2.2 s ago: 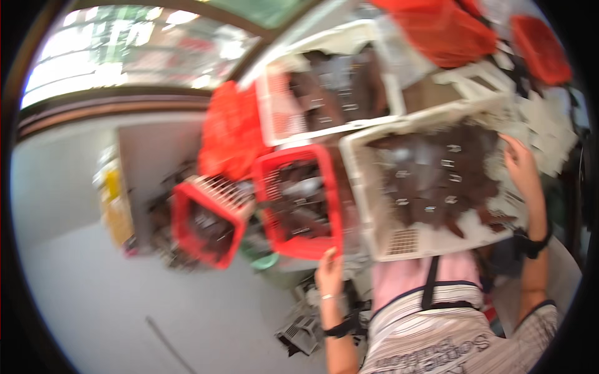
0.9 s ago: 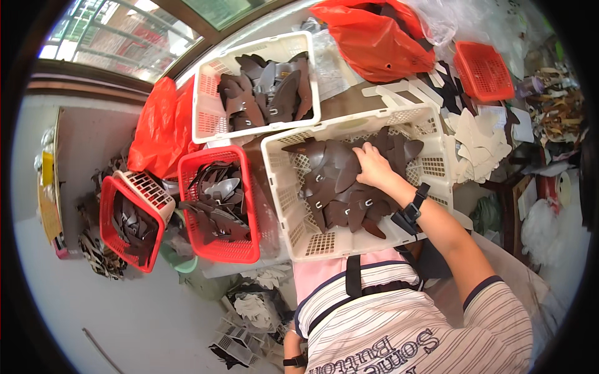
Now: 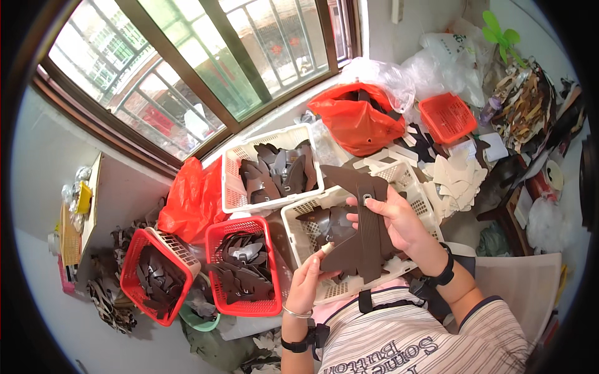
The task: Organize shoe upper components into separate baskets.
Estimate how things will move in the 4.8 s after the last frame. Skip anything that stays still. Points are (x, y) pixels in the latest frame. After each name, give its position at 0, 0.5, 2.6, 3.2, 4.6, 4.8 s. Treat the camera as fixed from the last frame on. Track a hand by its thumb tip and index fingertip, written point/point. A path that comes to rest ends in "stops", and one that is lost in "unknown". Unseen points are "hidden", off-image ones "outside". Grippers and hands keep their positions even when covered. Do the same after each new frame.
brown leather shoe upper: (358, 224) (345, 238) (381, 254) (362, 266) (347, 281) (343, 285)
brown strap with buckle: (369, 229) (356, 242) hidden hidden hidden hidden
left hand: (316, 257)/(326, 247) (303, 284)/(323, 276) (314, 296)/(320, 285) (328, 303)/(324, 296) (327, 283)/(321, 281) (326, 288)/(319, 287)
right hand: (368, 201)/(363, 185) (357, 212)/(354, 191) (360, 225)/(324, 235) (336, 240)/(306, 254) (331, 247)/(290, 252) (329, 250)/(288, 257)

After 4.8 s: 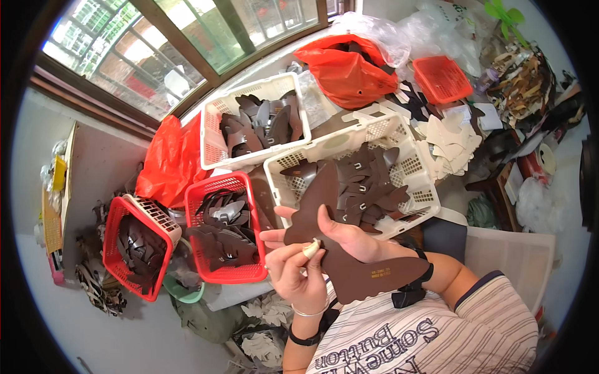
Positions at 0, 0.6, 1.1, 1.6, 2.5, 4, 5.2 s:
large white plastic basket: (353, 182) (353, 182) (353, 182) (353, 182) (394, 164) (393, 153) (393, 153)
brown leather shoe upper: (341, 245) (341, 244) (346, 230) (348, 240) hidden (301, 227) (291, 204)
left hand: (320, 249)/(312, 249) (316, 248)/(310, 247) (331, 240)/(323, 235) (315, 244)/(308, 237) (368, 229)/(363, 218) (294, 218)/(300, 225) (335, 239)/(331, 220)
right hand: (324, 203)/(275, 212) (321, 221)/(285, 236) (337, 208)/(297, 211) (323, 222)/(305, 229) (457, 140)/(458, 137) (368, 178)/(360, 176) (361, 221)/(353, 220)

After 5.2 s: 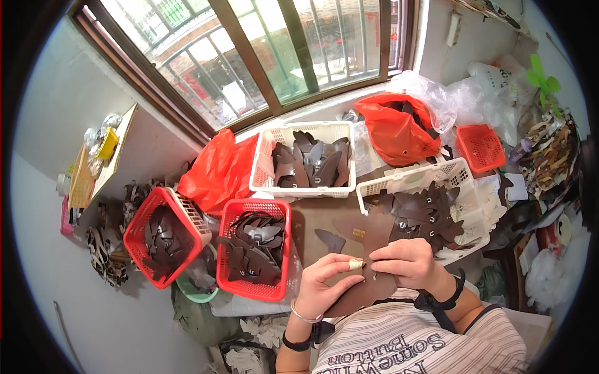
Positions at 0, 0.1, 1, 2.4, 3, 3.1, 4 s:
brown leather shoe upper: (369, 262) (365, 271) (363, 277) (361, 281) (330, 269) (326, 273) (315, 254)
brown strap with buckle: hidden hidden hidden hidden (366, 270) (354, 270) (382, 258)
left hand: (358, 279)/(359, 263) (357, 286)/(357, 271) (360, 306)/(350, 301) (353, 309)/(346, 303) (330, 305)/(333, 273) (328, 290)/(327, 274) (304, 241)/(308, 249)
right hand: (382, 269)/(377, 266) (379, 273)/(375, 270) (373, 292)/(369, 287) (373, 296)/(371, 294) (345, 276)/(349, 248) (337, 283)/(339, 255) (384, 233)/(386, 233)

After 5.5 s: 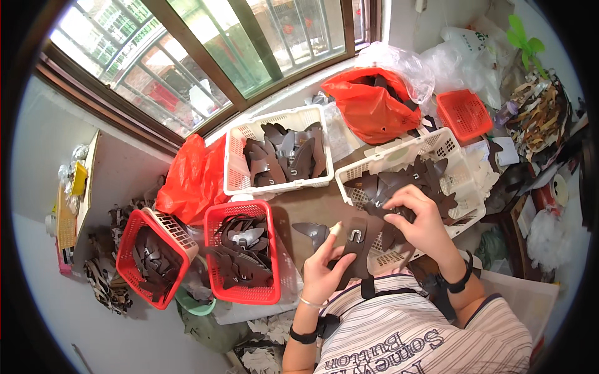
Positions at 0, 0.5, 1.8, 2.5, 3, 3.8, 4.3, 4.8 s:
brown leather shoe upper: (360, 245) (344, 260) (321, 255) (343, 274) (363, 292) (362, 317) (361, 323) (357, 326)
brown strap with buckle: (408, 251) (392, 274) (390, 283) hidden hidden hidden hidden hidden
brown strap with buckle: (354, 251) (355, 271) (342, 269) hidden hidden hidden hidden hidden
left hand: (355, 257)/(339, 225) (331, 269)/(320, 239) (334, 271)/(333, 257) (348, 295)/(357, 280) (367, 310)/(370, 297) (361, 322)/(365, 311) (359, 323)/(363, 315) (355, 316)/(358, 309)
right hand: (388, 219)/(389, 207) (355, 230)/(356, 234) (347, 251)/(349, 235) (360, 285)/(371, 267) (371, 298)/(385, 292) (380, 318)/(377, 318) (378, 317)/(372, 320) (363, 321)/(362, 317)

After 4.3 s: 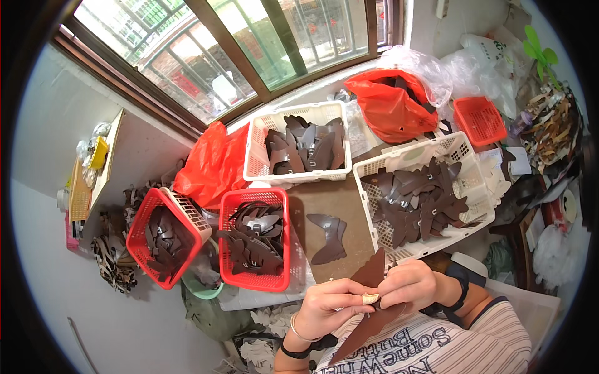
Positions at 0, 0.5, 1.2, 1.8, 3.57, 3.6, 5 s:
brown leather shoe upper: (370, 307) (363, 310) (353, 278) (342, 284) (323, 237) (323, 235) (315, 237)
brown strap with buckle: hidden hidden hidden (384, 268) (339, 216) stops
left hand: (368, 307)/(373, 299) (364, 300)/(368, 293) (352, 305)/(352, 296) (345, 308)/(342, 285) (347, 249)/(320, 238) (347, 250)/(320, 239) (397, 239)/(393, 217)
right hand: (386, 302)/(381, 303) (371, 306)/(371, 300) (379, 297)/(375, 297) (361, 284)/(368, 270) (355, 210)/(355, 209) (366, 206)/(365, 210) (405, 219)/(402, 206)

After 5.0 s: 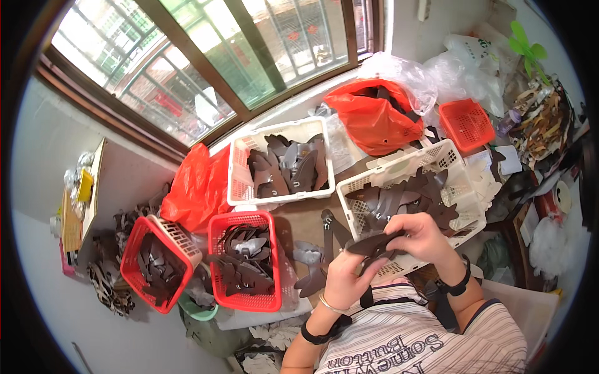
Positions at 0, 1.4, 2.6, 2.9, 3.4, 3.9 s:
brown leather shoe upper: (373, 245) (323, 288) (337, 316) (342, 319) (320, 291) (339, 316)
left hand: (381, 264)/(377, 243) (328, 284)/(325, 279) (327, 312)/(326, 304) (336, 315)/(336, 307) (333, 313)/(336, 305) (341, 308)/(341, 304)
right hand: (389, 245)/(384, 233) (347, 295)/(339, 292) (359, 327)/(364, 327) (362, 325)/(367, 325) (354, 323)/(353, 316) (355, 325)/(354, 321)

